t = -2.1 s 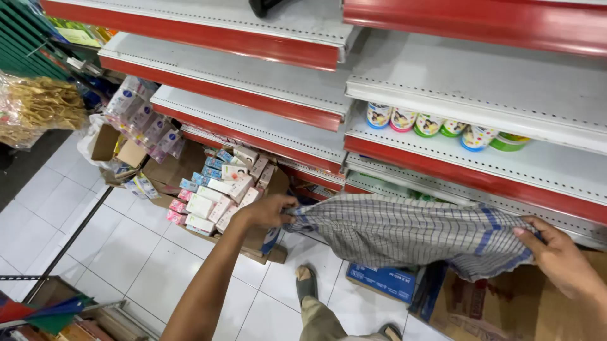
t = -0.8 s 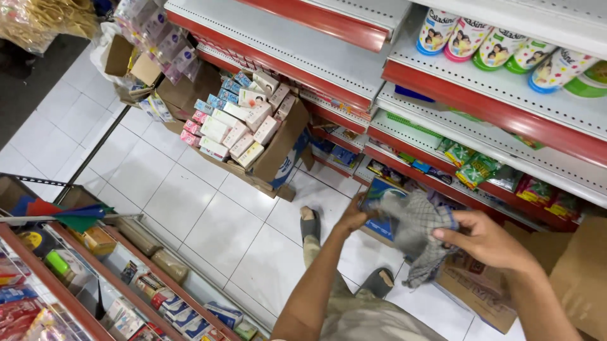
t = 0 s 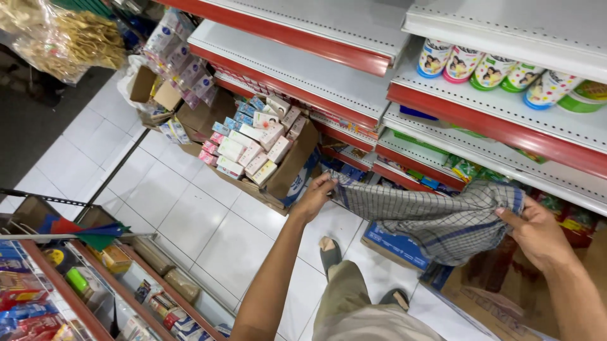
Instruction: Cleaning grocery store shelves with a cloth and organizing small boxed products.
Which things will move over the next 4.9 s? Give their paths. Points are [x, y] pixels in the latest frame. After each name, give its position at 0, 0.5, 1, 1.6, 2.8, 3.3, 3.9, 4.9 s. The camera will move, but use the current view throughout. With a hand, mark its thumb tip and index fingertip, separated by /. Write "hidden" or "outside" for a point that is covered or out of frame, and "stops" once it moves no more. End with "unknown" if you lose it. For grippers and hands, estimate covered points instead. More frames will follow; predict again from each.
grey checked cloth with blue stripes: [432, 218] [375, 187] [375, 172] [393, 161] [379, 171] [377, 149] [371, 176] [416, 184]
left hand: [337, 181]/[339, 177] [310, 188]/[310, 167] [286, 143]/[291, 136] [265, 109]/[267, 106] [362, 155]/[373, 151] [321, 138]/[318, 123] [331, 174]/[316, 137] [365, 169]/[374, 160]
right hand: [496, 209]/[490, 197] [434, 186]/[439, 181] [437, 179]/[470, 170] [504, 182]/[511, 180] [411, 180]/[420, 165] [440, 165]/[439, 143] [430, 200]/[424, 184] [459, 167]/[441, 172]

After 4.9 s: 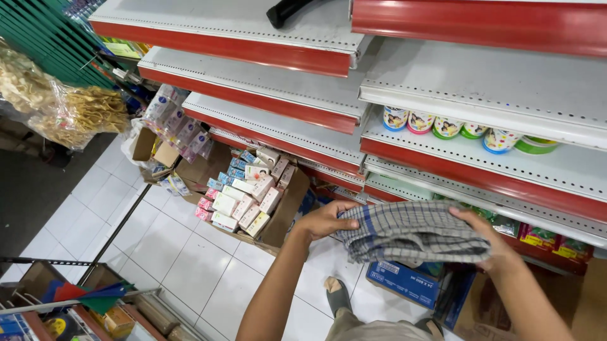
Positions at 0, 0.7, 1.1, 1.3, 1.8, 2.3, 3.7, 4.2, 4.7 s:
grey checked cloth with blue stripes: [414, 233] [505, 236] [526, 204] [585, 138] outside hidden outside outside outside
left hand: [359, 223]/[368, 212] [507, 279]/[498, 247] [467, 233]/[476, 202] [392, 119]/[393, 102] outside outside outside outside outside
right hand: [455, 212]/[438, 217] [497, 269]/[523, 213] [536, 212]/[541, 189] [600, 163]/outside outside unknown

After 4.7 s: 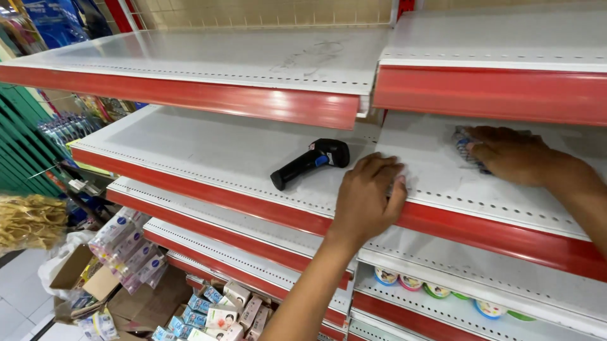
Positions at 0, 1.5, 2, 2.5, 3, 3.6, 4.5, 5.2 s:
grey checked cloth with blue stripes: [471, 149] hidden [399, 161] [411, 202] [410, 218] [550, 246] [559, 247] outside
left hand: [402, 180]/[401, 168] [406, 186]/[386, 139] [361, 178]/[355, 126] [309, 168]/[349, 130] [336, 179]/[381, 150] [353, 178]/[383, 184] [333, 178]/[353, 187] [481, 208]/[462, 200]

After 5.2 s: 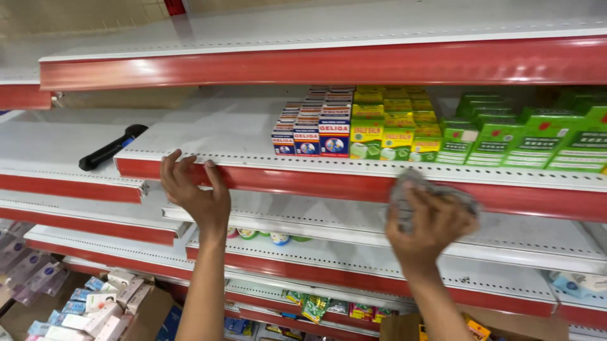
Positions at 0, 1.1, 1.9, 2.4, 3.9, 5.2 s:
grey checked cloth with blue stripes: [427, 199] [584, 208] [354, 187] [281, 283] outside outside
small purple and white Aromatic box: hidden hidden hidden outside outside [250, 316]
left hand: [208, 163]/[192, 159] [238, 170]/[221, 157] [244, 197]/[232, 155] [247, 226]/[237, 192] outside [270, 324]/[282, 311]
right hand: [406, 201]/[415, 190] [573, 225]/[591, 212] [351, 205]/[347, 190] [277, 269]/[282, 255] outside outside/[264, 335]

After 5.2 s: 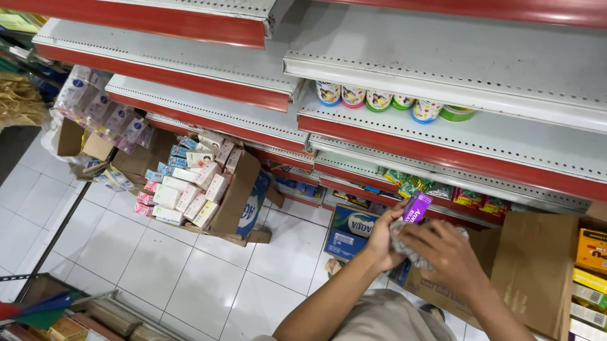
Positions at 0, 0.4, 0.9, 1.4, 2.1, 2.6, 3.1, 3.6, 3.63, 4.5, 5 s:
grey checked cloth with blue stripes: [417, 242] [478, 207] [449, 231] [441, 243] [456, 210] [474, 204] [450, 262] [430, 264] [426, 268] [421, 276] [417, 252]
small purple and white Aromatic box: [415, 209] [414, 215] [429, 229] [438, 220] [430, 218] [439, 228] [438, 237] [426, 229] [425, 231] [409, 228] [411, 223]
left hand: [400, 212]/[414, 201] [405, 211]/[420, 208] [416, 219]/[428, 207] [404, 209]/[426, 197] [415, 212]/[422, 190] [428, 225]/[431, 195] [413, 216]/[441, 210] [407, 206]/[428, 194] [405, 204]/[427, 194] [378, 195]/[417, 200] [381, 195]/[425, 201]
right hand: [425, 255]/[409, 225] [453, 199]/[456, 180] [449, 236]/[442, 213] [446, 260]/[425, 230] [452, 217]/[448, 193] [470, 206]/[470, 182] [454, 288]/[420, 249] [431, 279]/[407, 249] [431, 283]/[407, 252] [426, 279]/[400, 249] [424, 264]/[405, 233]

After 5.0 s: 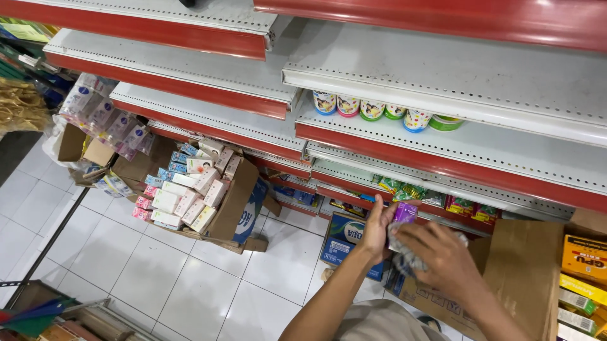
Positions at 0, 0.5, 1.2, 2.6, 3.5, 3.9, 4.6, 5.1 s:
grey checked cloth with blue stripes: [410, 251] [469, 214] [417, 270] [544, 91] [512, 81] stops
small purple and white Aromatic box: [403, 220] [415, 222] [398, 207] [392, 167] outside outside outside outside
left hand: [377, 195]/[419, 203] [417, 222]/[425, 204] [407, 208]/[405, 189] [367, 166]/[396, 173] [492, 7]/outside outside outside outside
right hand: [417, 263]/[398, 232] [470, 208]/[472, 183] [418, 258]/[402, 239] [556, 80]/[587, 66] [543, 41]/[572, 28] outside outside outside

